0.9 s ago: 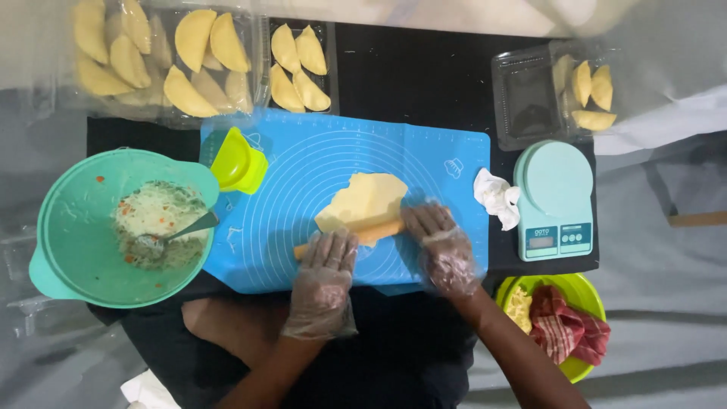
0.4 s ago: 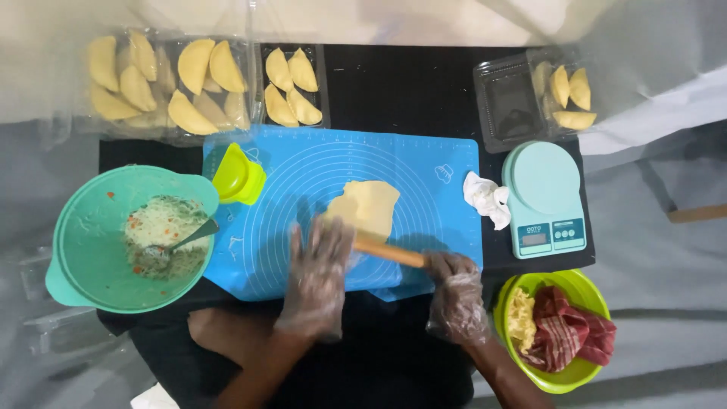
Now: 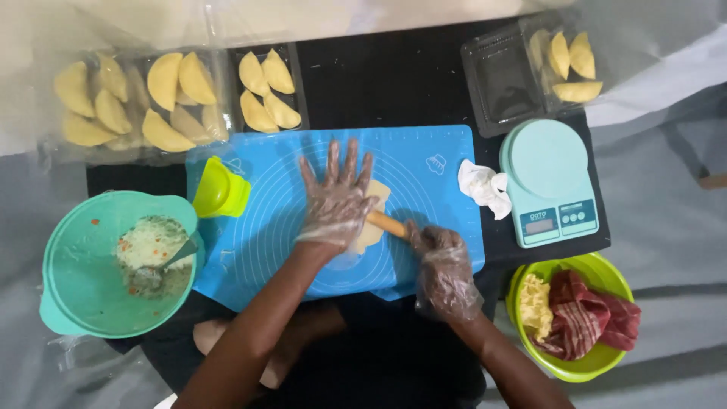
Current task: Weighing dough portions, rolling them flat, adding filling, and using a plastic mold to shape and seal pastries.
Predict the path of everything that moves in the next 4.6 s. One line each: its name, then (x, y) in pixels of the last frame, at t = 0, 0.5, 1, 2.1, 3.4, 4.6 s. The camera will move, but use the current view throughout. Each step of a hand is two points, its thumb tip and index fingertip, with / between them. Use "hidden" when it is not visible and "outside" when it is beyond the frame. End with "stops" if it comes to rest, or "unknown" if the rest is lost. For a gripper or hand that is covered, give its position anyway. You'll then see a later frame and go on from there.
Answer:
wooden rolling pin: (382, 222) (395, 199) (363, 239) (339, 247) (416, 171) (427, 202)
lime green plastic pastry mold: (220, 190) (220, 190) (220, 190) (220, 190) (220, 190) (314, 287)
left hand: (378, 198)/(368, 155) (411, 152)/(403, 107) (361, 216)/(355, 176) (332, 243)/(333, 203) (347, 163)/(328, 124) (315, 325)/(325, 318)
right hand: (429, 259)/(408, 223) (425, 232)/(423, 206) (402, 274)/(381, 231) (359, 274)/(363, 257) (433, 212)/(442, 194) (320, 275)/(318, 264)

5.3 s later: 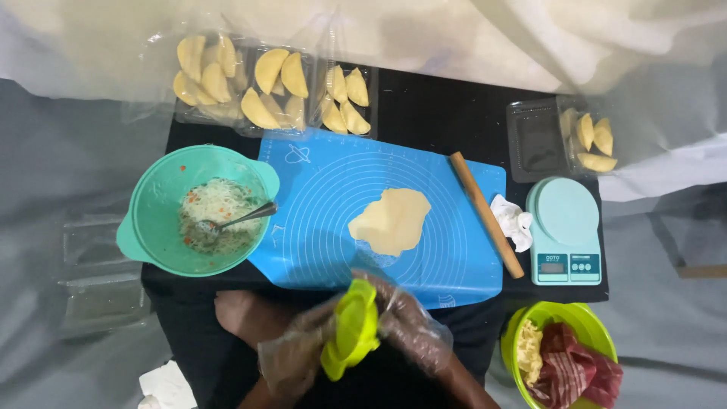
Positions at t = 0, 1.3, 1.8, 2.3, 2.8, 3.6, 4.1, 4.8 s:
wooden rolling pin: (486, 215) (481, 204) (421, 229) (420, 242) (412, 265) (420, 234) (425, 272) (444, 289)
lime green plastic pastry mold: (351, 329) (313, 196) (301, 198) stops
left hand: (337, 324)/(348, 304) (314, 191)/(284, 175) (408, 204)/(420, 174) (391, 225)/(388, 192) (378, 263)/(376, 226) (395, 239)/(396, 203) (390, 286)/(395, 251) (454, 241)/(459, 206)
right hand: (377, 316)/(351, 277) (475, 217)/(486, 207) (444, 248)/(439, 232) (422, 249)/(419, 248) (419, 279)/(411, 257) (436, 253)/(420, 231) (446, 292)/(439, 276) (441, 323)/(428, 319)

